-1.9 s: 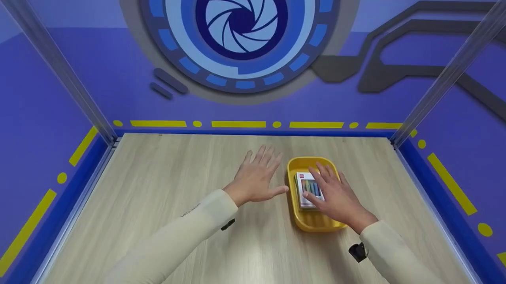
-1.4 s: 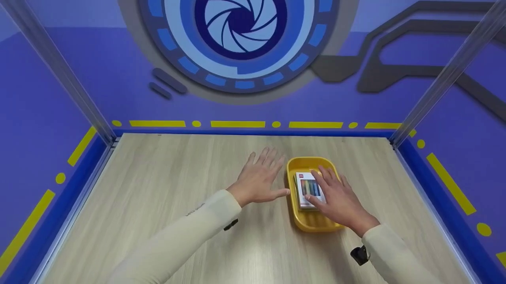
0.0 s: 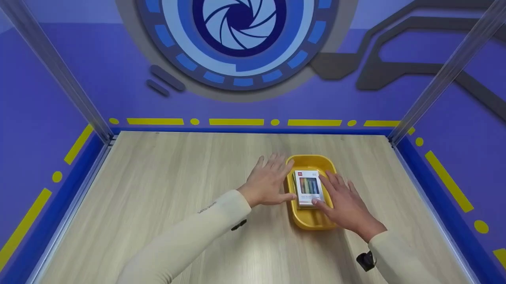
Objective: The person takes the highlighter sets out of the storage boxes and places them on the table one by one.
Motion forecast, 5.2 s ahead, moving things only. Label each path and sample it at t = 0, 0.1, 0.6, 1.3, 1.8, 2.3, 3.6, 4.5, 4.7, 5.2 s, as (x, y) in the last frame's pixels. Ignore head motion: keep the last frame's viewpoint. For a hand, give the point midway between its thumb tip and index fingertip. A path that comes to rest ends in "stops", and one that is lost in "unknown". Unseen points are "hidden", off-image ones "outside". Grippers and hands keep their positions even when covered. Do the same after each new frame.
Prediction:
right hand: (318, 191) (319, 192) (322, 195) (324, 198) (328, 200) (331, 203) unknown

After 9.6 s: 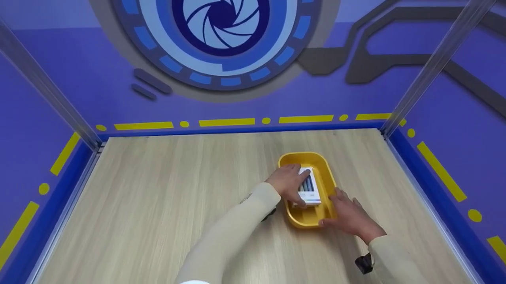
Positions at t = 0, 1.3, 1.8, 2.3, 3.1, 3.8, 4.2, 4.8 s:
white highlighter box: (304, 186) (301, 185) (298, 183) (294, 183) (289, 183) (286, 183) (282, 183) (279, 185)
left hand: (311, 191) (307, 190) (303, 189) (301, 189) (297, 189) (292, 189) (289, 189) (283, 189)

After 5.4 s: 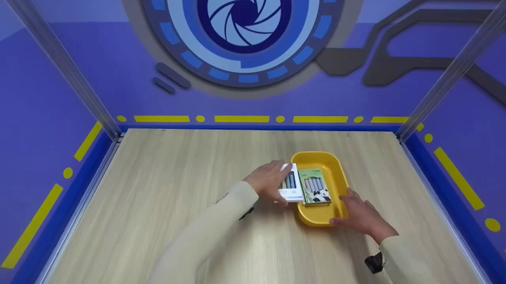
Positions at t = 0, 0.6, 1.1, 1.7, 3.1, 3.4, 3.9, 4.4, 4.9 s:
white highlighter box: (289, 182) (284, 184) (281, 188) (280, 192) (278, 194) stops
left hand: (293, 187) (289, 188) (286, 191) (285, 195) (283, 198) (283, 198) (282, 199) (282, 201) (290, 192)

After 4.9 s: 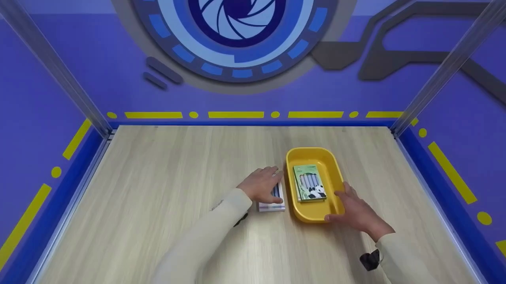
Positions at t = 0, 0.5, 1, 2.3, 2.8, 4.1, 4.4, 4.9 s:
left hand: (286, 189) (293, 181) (298, 181) (308, 183) (309, 185) unknown

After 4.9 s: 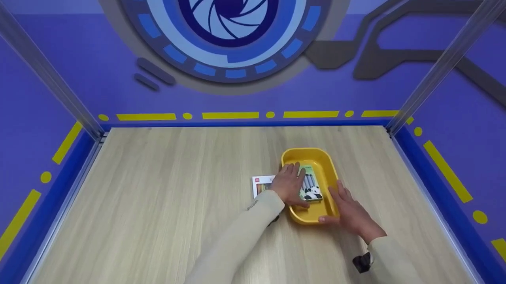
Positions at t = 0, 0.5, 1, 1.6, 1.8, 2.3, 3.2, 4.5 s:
green panda highlighter box: (306, 184) (306, 184) (306, 185) (305, 185) (305, 186) (306, 186) (305, 182) (284, 179)
left hand: (310, 189) (312, 189) (312, 189) (312, 189) (313, 190) (315, 188) (313, 185) (292, 184)

